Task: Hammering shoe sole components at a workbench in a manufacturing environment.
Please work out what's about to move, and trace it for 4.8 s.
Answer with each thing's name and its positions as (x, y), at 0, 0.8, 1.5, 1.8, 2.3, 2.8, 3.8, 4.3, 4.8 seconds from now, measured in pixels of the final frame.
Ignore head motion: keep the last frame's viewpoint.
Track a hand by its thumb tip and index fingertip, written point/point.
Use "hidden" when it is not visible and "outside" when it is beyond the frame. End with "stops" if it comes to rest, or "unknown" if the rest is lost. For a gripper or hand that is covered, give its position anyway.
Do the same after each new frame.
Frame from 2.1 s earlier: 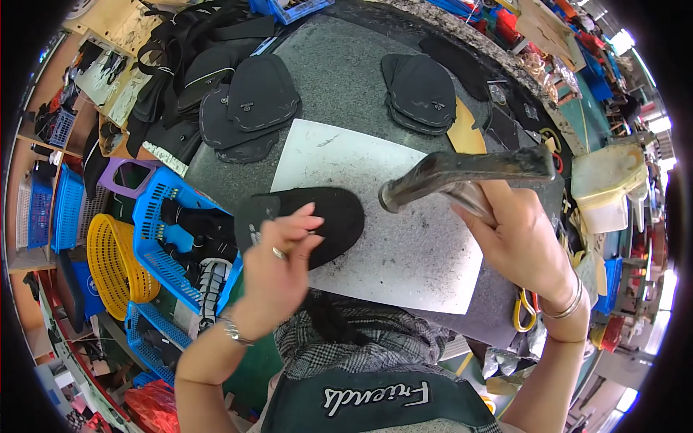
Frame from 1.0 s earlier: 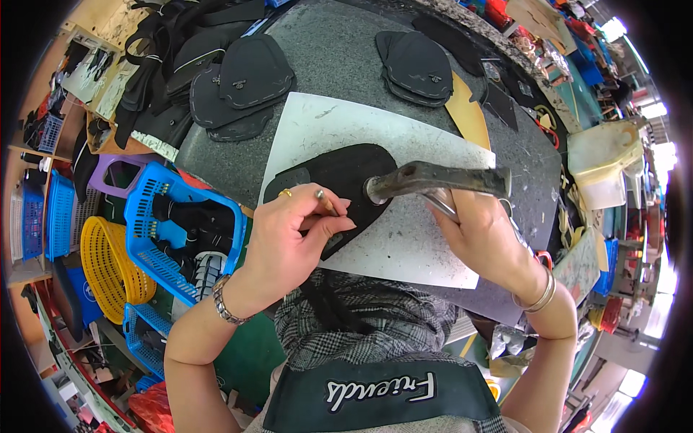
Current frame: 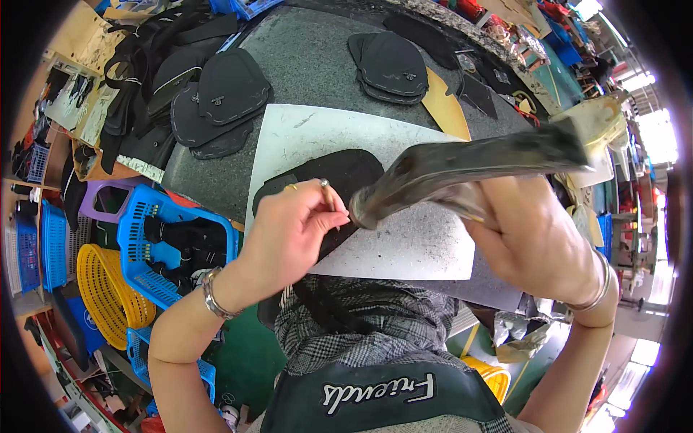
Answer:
metal hammer: (449, 173) (453, 188) (460, 169) (492, 129) (481, 142) (516, 102) (467, 155) (493, 103) (463, 138)
small awl punch: (329, 199) hidden hidden hidden hidden (356, 191) hidden hidden hidden
left hand: (340, 215)/(338, 214) (350, 217)/(345, 206) (345, 209)/(347, 201) (351, 205)/(350, 193) (356, 215)/(366, 204) (362, 200)/(355, 192) (359, 190)/(357, 181) (358, 177)/(355, 175) (369, 185)/(368, 175)
right hand: (482, 221)/(469, 174) (475, 225)/(458, 201) (491, 213)/(483, 177) (491, 214)/(484, 177) (496, 211)/(478, 168) (511, 172)/(512, 127) (491, 188)/(482, 149) (503, 168)/(490, 125) (495, 183)/(483, 152)

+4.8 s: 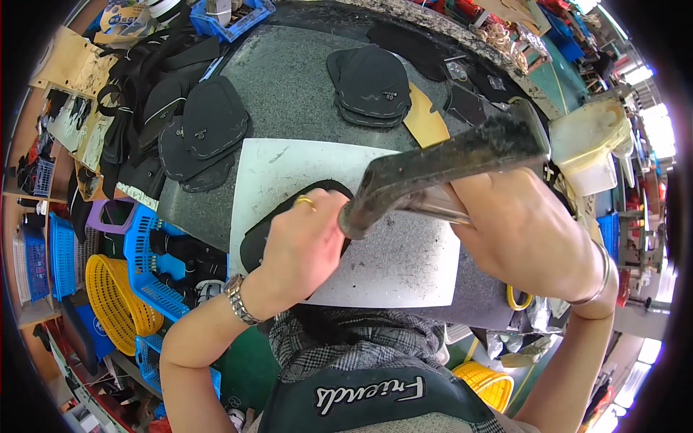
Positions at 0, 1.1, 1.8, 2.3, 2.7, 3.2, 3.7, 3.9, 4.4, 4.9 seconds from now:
metal hammer: (435, 171) (451, 79) (440, 174) (414, 218) (418, 214) (398, 233) (404, 237) (421, 221) (395, 229) (395, 217)
small awl punch: hidden (345, 193) (284, 271) (266, 239) (286, 234) (280, 225) (288, 227) (291, 227) (294, 229) (288, 229)
black shoe piece with grey printed patch: (298, 211) (298, 211) (332, 209) (321, 211) stops
left hand: (346, 216)/(344, 206) (341, 199)/(337, 196) (257, 268)/(297, 244) (287, 254)/(286, 244) (295, 250)/(296, 243) (293, 242)/(294, 237) (304, 249)/(304, 246) stops
right hand: (471, 217)/(456, 187) (470, 164)/(451, 107) (445, 209)/(454, 187) (428, 238)/(426, 211) (431, 237)/(429, 211) (420, 260)/(415, 250) (423, 267)/(416, 237) (425, 260)/(409, 227) (432, 261)/(421, 241) (411, 253)/(411, 230)

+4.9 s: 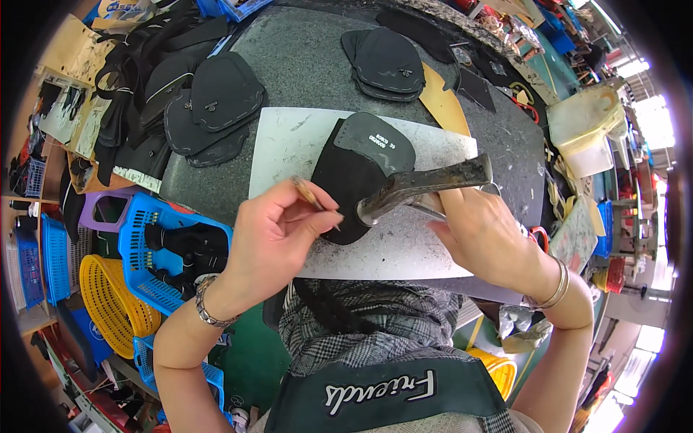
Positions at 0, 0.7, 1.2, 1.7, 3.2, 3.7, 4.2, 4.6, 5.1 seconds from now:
metal hammer: (420, 187) (449, 194) (513, 120) (504, 129) (472, 163) (483, 153) (480, 155) (473, 159) (512, 104)
small awl punch: (313, 199) (329, 206) (339, 211) hidden hidden (357, 172) (356, 174) (356, 175) (357, 166)
left hand: (331, 217)/(330, 212) (330, 230)/(342, 221) (342, 226)/(340, 218) (348, 222)/(345, 216) (351, 215)/(358, 201) (368, 190)/(363, 188) (371, 207)/(374, 196) (371, 195)/(367, 188) (366, 190)/(367, 180)
right hand: (437, 224)/(437, 201) (446, 228)/(434, 193) (503, 175)/(523, 116) (480, 196)/(478, 138) (480, 209)/(456, 177) (496, 196)/(481, 172) (497, 180)/(479, 135) (494, 197)/(468, 154) (509, 179)/(486, 133)

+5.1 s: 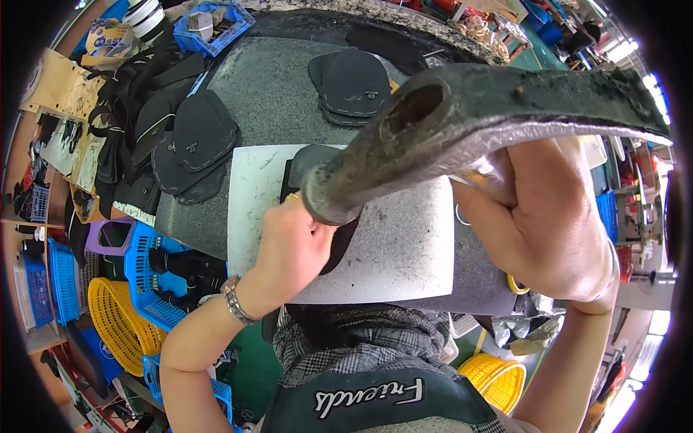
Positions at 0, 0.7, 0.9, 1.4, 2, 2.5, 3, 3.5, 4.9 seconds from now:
metal hammer: (466, 124) (455, 105) (417, 185) (429, 167) (410, 228) (463, 187) (397, 224) (416, 231) (464, 165)
small awl punch: (328, 196) (329, 185) (330, 182) (321, 174) (283, 251) (308, 256) (298, 246) (302, 240) hidden
left hand: (339, 218)/(338, 208) (348, 208)/(340, 201) (349, 196)/(341, 192) (334, 186)/(332, 178) (301, 264)/(302, 257) (310, 265)/(307, 258) (312, 258)/(308, 255) (311, 255)/(308, 250) (329, 258)/(326, 254)
right hand: (468, 203)/(437, 161) (452, 185)/(429, 139) (458, 226)/(437, 199) (454, 204)/(434, 174) (419, 240)/(415, 232) (413, 248)/(410, 232) (413, 255)/(404, 225) (430, 272)/(404, 234) (457, 227)/(456, 181)

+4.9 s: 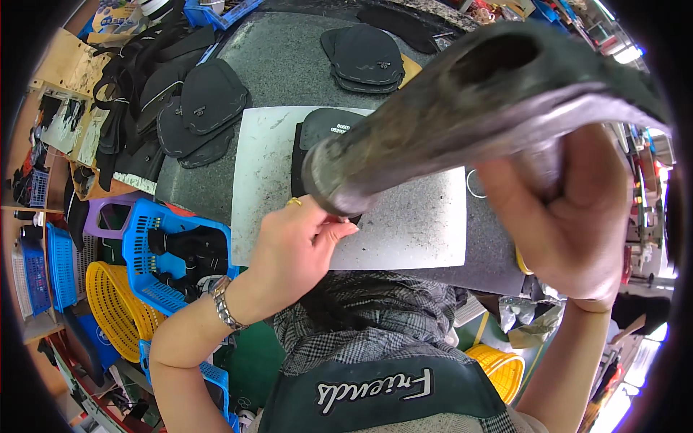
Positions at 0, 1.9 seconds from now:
metal hammer: (487, 108) (464, 89)
left hand: (339, 223)/(337, 219) (353, 209)/(352, 204)
right hand: (482, 172)/(481, 121) (476, 168)/(451, 129)

